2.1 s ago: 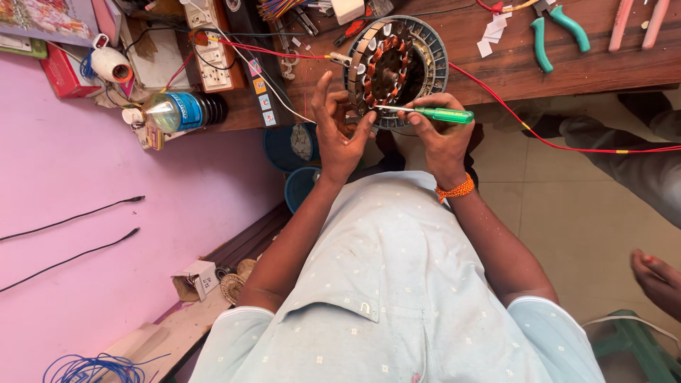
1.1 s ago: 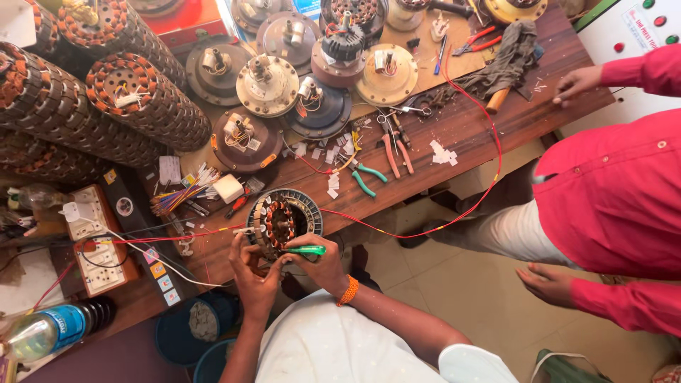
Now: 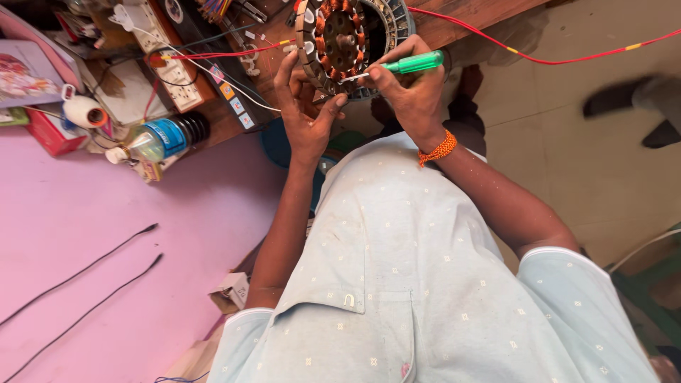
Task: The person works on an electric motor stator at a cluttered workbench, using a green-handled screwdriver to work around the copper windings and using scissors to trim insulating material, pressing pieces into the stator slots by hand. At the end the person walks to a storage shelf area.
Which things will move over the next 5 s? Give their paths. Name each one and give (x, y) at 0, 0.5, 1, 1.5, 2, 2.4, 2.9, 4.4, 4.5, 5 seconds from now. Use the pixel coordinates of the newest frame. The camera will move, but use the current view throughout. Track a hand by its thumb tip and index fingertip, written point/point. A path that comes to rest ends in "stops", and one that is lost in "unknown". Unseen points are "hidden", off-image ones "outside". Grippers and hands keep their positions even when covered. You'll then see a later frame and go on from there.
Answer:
green-handled screwdriver: (402, 66) (346, 46) (362, 11) outside outside (328, 3) outside outside outside outside
motor stator with copper windings and shaft: (333, 40) (299, 38) (293, 17) outside outside outside outside outside outside outside
left hand: (345, 97)/(291, 53) (309, 92)/(259, 52) (297, 72)/(240, 31) (291, 47)/(236, 13) (286, 40)/(226, 5) (299, 46)/(251, 4) (298, 49)/(251, 6) (311, 55)/outside (319, 57)/outside (339, 65)/(284, 13)
right hand: (373, 68)/(386, 64) (318, 52)/(329, 53) (351, 2)/(350, 8) outside outside (305, 15)/outside outside (294, 11)/outside outside (351, 5)/outside

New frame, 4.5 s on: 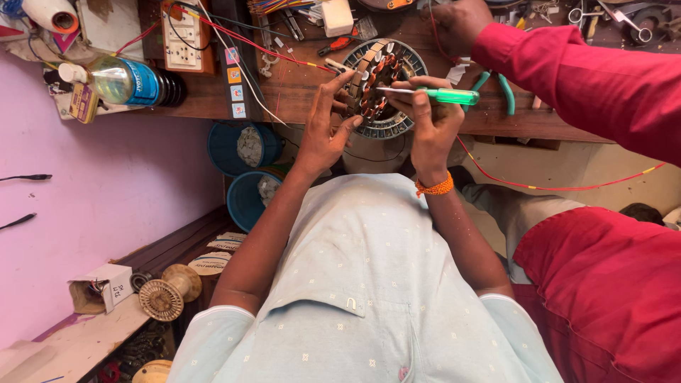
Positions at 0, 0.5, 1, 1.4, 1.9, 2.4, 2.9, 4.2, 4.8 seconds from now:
green-handled screwdriver: (436, 95) (430, 116) (433, 128) (432, 137) (438, 139) (456, 131) (462, 139) (495, 150) (461, 149)
motor stator with copper windings and shaft: (372, 81) (388, 94) (396, 96) (400, 102) (412, 110) (414, 122) (412, 118) (405, 133) (385, 131)
left hand: (360, 120)/(349, 71) (371, 131)/(355, 86) (382, 135)/(369, 92) (385, 139)/(374, 96) (393, 146)/(391, 106) (393, 150)/(392, 110) (396, 152)/(392, 113) (413, 126)/(403, 95) (378, 116)/(385, 86)
right hand: (419, 88)/(414, 78) (410, 111)/(409, 96) (413, 123)/(415, 107) (409, 129)/(415, 114) (416, 124)/(421, 115) (425, 122)/(426, 117) (432, 129)/(436, 121) (466, 149)/(471, 141) (443, 157)/(443, 151)

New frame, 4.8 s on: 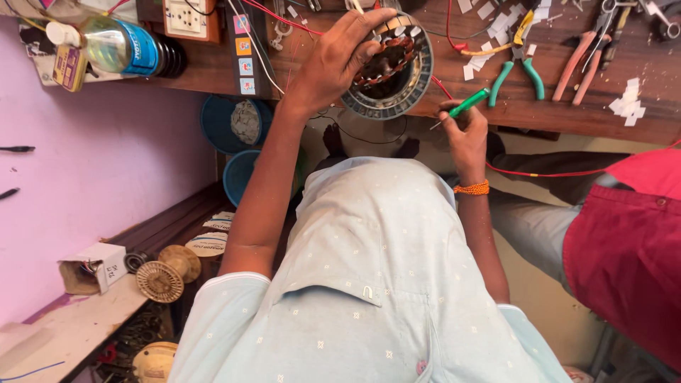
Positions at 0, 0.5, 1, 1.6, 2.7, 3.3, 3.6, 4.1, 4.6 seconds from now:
green-handled screwdriver: (463, 106) (449, 94) (451, 72) (453, 75) (456, 72) (472, 76) (433, 80) (439, 60) (422, 55)
motor stator with copper windings and shaft: (385, 55) (382, 53) (382, 53) (382, 53) (384, 46) (389, 43) stops
left hand: (377, 48)/(387, 13) (322, 69)/(324, 25) (316, 71)/(318, 58) (353, 58)/(350, 37) (346, 31)/(346, 16) (347, 68)/(346, 52) (353, 75)/(349, 56) (358, 78)/(351, 56) (363, 69)/(355, 56)
right hand: (443, 115)/(444, 108) (440, 112)/(440, 101) (451, 87)/(452, 80) (452, 90)/(451, 81) (460, 85)/(454, 83) (477, 78)/(482, 62) (438, 77)/(440, 64) (449, 66)/(463, 39) (442, 67)/(450, 46)

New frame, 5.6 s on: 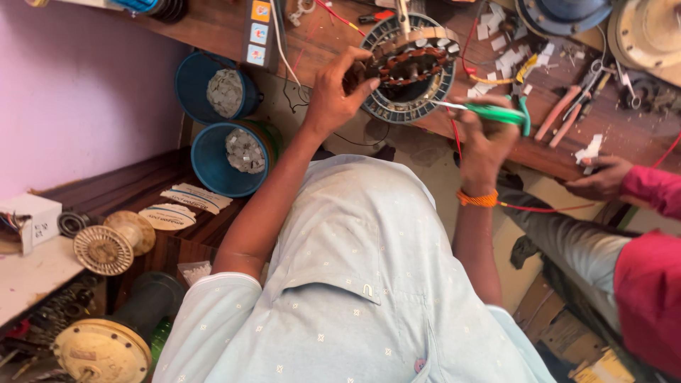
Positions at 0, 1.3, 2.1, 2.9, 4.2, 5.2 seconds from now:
green-handled screwdriver: (482, 111) (449, 101) (487, 102) (388, 146) hidden (444, 215)
left hand: (378, 83)/(369, 60) (380, 83)/(364, 63) (385, 72)/(379, 41) (375, 73)/(368, 41) (262, 252)/(257, 242) (267, 261)/(260, 245)
right hand: (467, 109)/(478, 100) (422, 96)/(429, 87) (465, 102)/(464, 97) (450, 105)/(455, 106) (450, 230)/(444, 229) (446, 196)/(449, 195)

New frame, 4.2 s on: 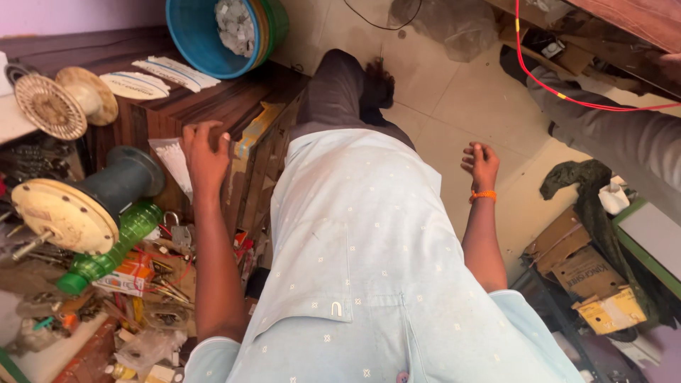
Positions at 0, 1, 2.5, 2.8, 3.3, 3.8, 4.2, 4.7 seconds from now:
green-handled screwdriver: hidden (470, 115) outside stops
left hand: (227, 138)/(220, 124) (244, 156)/(235, 136) (251, 17)/(251, 11) outside outside outside outside outside
right hand: (476, 139)/(469, 138) (481, 93)/(485, 95) outside outside outside outside outside outside

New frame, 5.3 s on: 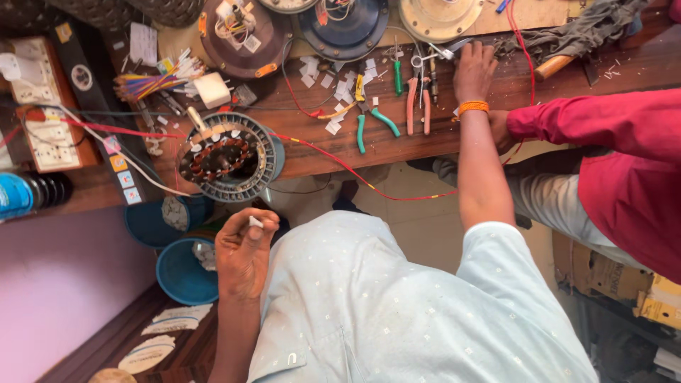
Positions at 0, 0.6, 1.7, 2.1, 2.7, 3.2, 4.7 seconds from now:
steel scissors: (437, 50) (288, 190) (302, 213) (343, 175) (291, 202) (281, 217) (329, 173)
small white insulation paper piece: (255, 221) (227, 161) (283, 160) (247, 168) (252, 181) (247, 191) (218, 203)
left hand: (258, 229)/(256, 211) (221, 161)/(229, 158) (274, 159)/(285, 156) (235, 168)/(243, 165) (245, 179)/(248, 170) (243, 189)/(245, 182) (212, 206)/(213, 203)
right hand: (458, 53)/(462, 42) (314, 193)/(312, 181) (327, 247)/(310, 230) (328, 229)/(326, 209) (287, 264)/(279, 226) (277, 275)/(268, 232) (335, 191)/(339, 180)

